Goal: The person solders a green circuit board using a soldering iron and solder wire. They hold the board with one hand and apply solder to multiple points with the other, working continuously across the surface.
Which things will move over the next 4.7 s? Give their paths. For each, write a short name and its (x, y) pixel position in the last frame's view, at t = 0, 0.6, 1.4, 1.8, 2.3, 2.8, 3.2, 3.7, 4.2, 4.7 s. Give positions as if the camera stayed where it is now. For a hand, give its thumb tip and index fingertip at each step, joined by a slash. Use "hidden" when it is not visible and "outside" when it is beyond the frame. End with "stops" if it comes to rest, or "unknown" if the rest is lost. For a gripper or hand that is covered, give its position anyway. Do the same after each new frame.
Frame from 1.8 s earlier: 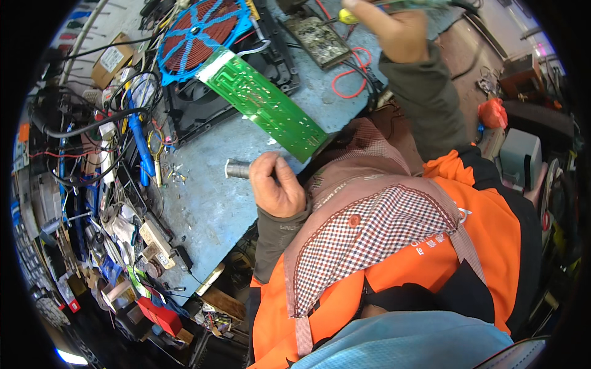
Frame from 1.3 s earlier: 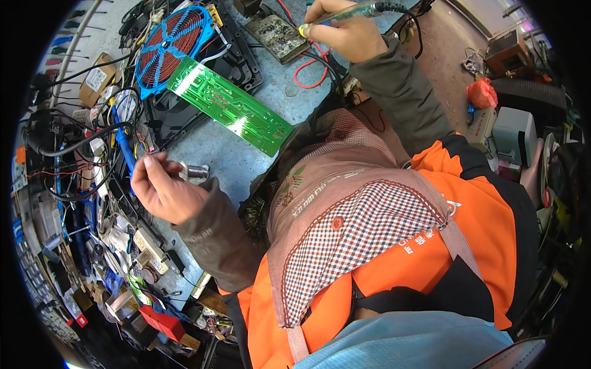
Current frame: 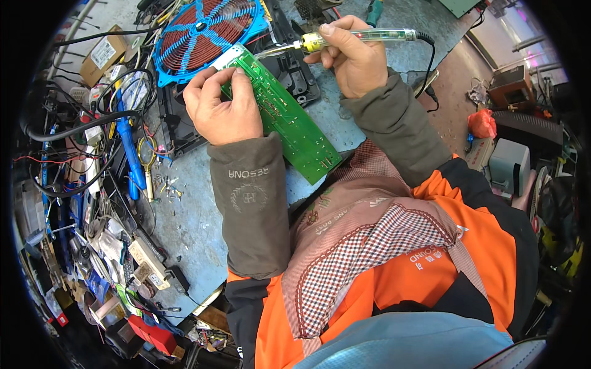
soldering iron with clear handle and yellow collar: (342, 38) (353, 37) (346, 40) (339, 41) (344, 41) (339, 39) (339, 41) (336, 42) (330, 43) (341, 42)
green circuit board: (280, 111) (282, 110) (279, 113) (276, 114) (276, 114) (274, 116) (273, 117) (271, 117) stops
thin solder wire: (241, 66) (249, 56) (251, 61) (248, 63) (248, 61) (246, 63) (247, 64) (244, 64) (241, 66) (238, 72)
left hand: (237, 72)/(231, 69) (245, 59)/(238, 58) (245, 66)/(239, 63) (242, 68)/(240, 66) (244, 67)/(241, 65) (241, 69)/(238, 65) (240, 70)/(237, 66) (241, 68)/(234, 66) (236, 71)/(231, 68) (229, 76)/(226, 77)
right hand: (322, 31)/(323, 35) (338, 27)/(335, 29) (330, 33)/(325, 35) (324, 35)/(320, 36) (329, 34)/(326, 37) (322, 29)/(324, 37) (324, 31)/(323, 38) (322, 31)/(322, 39) (316, 33)/(318, 42) (329, 33)/(329, 41)

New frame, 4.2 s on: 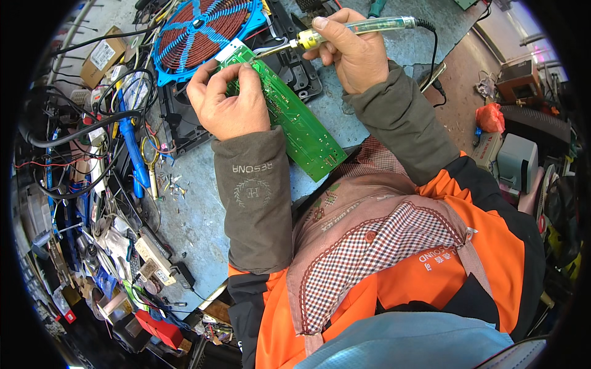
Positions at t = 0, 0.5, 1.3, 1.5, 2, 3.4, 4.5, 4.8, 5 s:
left hand: (245, 67)/(240, 64) (238, 72)/(235, 73) stops
right hand: (319, 24)/(322, 32) (331, 22)/(334, 31) (323, 25)/(327, 35) (320, 26)/(324, 36) (325, 25)/(327, 33) (321, 29)/(326, 35) stops

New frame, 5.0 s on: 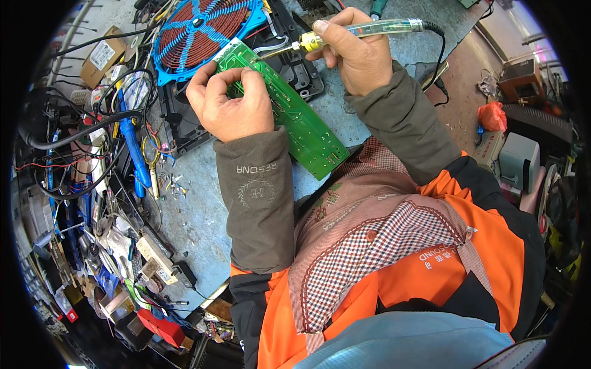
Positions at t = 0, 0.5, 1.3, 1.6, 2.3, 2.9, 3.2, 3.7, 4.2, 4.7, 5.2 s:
soldering iron with clear handle and yellow collar: (339, 33) (335, 33) (341, 34) (335, 35) (332, 36) (346, 32) (343, 32) (333, 33) (325, 35) (319, 36) (304, 40)
green circuit board: (285, 107) (283, 107) (283, 108) (282, 107) (280, 108) (283, 109) (281, 108) (273, 109) stops
thin solder wire: (252, 65) (251, 64) (252, 65) (252, 65) (250, 67) (248, 68) (246, 67) (223, 76) (200, 84) (200, 86) (232, 79)
left hand: (244, 71)/(240, 71) (243, 71)/(240, 71) (246, 71)/(242, 72) (245, 72)/(241, 73) (245, 73)/(240, 74) (242, 75)/(239, 74) (238, 72)/(234, 74) (216, 80)/(215, 81) (195, 87)/(193, 90) (195, 88)/(191, 92) (226, 83)/(223, 86)
right hand: (319, 26)/(325, 31) (317, 26)/(323, 33) (324, 26)/(327, 34) (319, 28)/(320, 34) (313, 29)/(319, 35) (331, 20)/(333, 27) (330, 20)/(330, 27) (320, 20)/(323, 28) (311, 25)/(315, 33) (315, 22)/(319, 30) (304, 25)/(307, 32)

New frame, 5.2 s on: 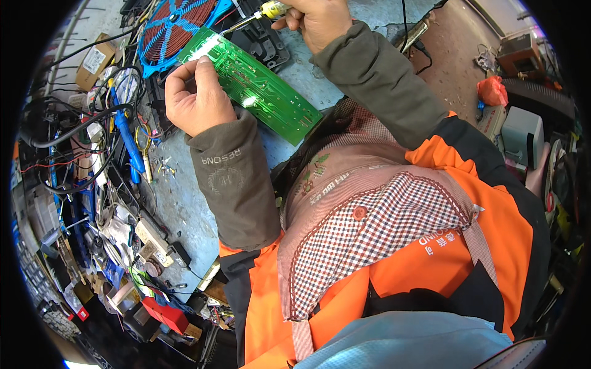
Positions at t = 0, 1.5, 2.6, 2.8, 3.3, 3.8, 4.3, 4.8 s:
soldering iron with clear handle and yellow collar: (279, 7) (325, 36) (316, 36) stops
thin solder wire: (207, 54) (243, 77) (242, 78) stops
left hand: (201, 60)/(198, 63) (239, 85)/(236, 83) stops
right hand: outside (307, 33)/(306, 38) (296, 35)/(298, 38) (296, 35)/(298, 39) (292, 32)/(299, 38) (291, 31)/(298, 37) (292, 31)/(297, 37) (299, 26)/(303, 33)

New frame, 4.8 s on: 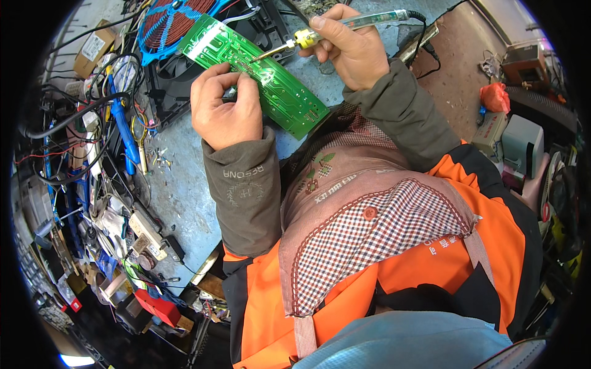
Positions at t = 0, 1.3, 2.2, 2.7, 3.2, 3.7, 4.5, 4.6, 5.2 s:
thin solder wire: (246, 71) (246, 70) (249, 71) (249, 71) (250, 70) (250, 70) (250, 71) (250, 71) (231, 67)
left hand: (243, 78)/(238, 76) (243, 77)/(239, 75) (246, 78)/(241, 75) (246, 77)/(240, 75) (247, 76)/(242, 75) (246, 77)/(241, 75) (248, 78)/(243, 75) (249, 78)/(244, 75) (226, 74)/(220, 76)
right hand: (318, 19)/(321, 27) (313, 23)/(317, 30) (310, 24)/(316, 31) (309, 25)/(315, 31) (309, 24)/(315, 32) (312, 24)/(317, 30) (310, 30)/(310, 34) (308, 29)/(308, 35) (322, 16)/(325, 25)

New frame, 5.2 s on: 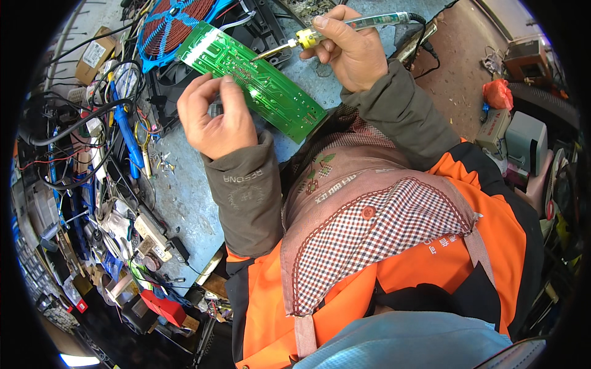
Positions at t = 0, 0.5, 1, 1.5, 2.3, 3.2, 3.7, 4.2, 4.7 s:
thin solder wire: (230, 73) (207, 85) (246, 67) (246, 66) hidden (246, 67) stops
left hand: (225, 80)/(220, 82) (208, 89)/(207, 92) (243, 75)/(238, 72) (243, 74)/(239, 73) unknown

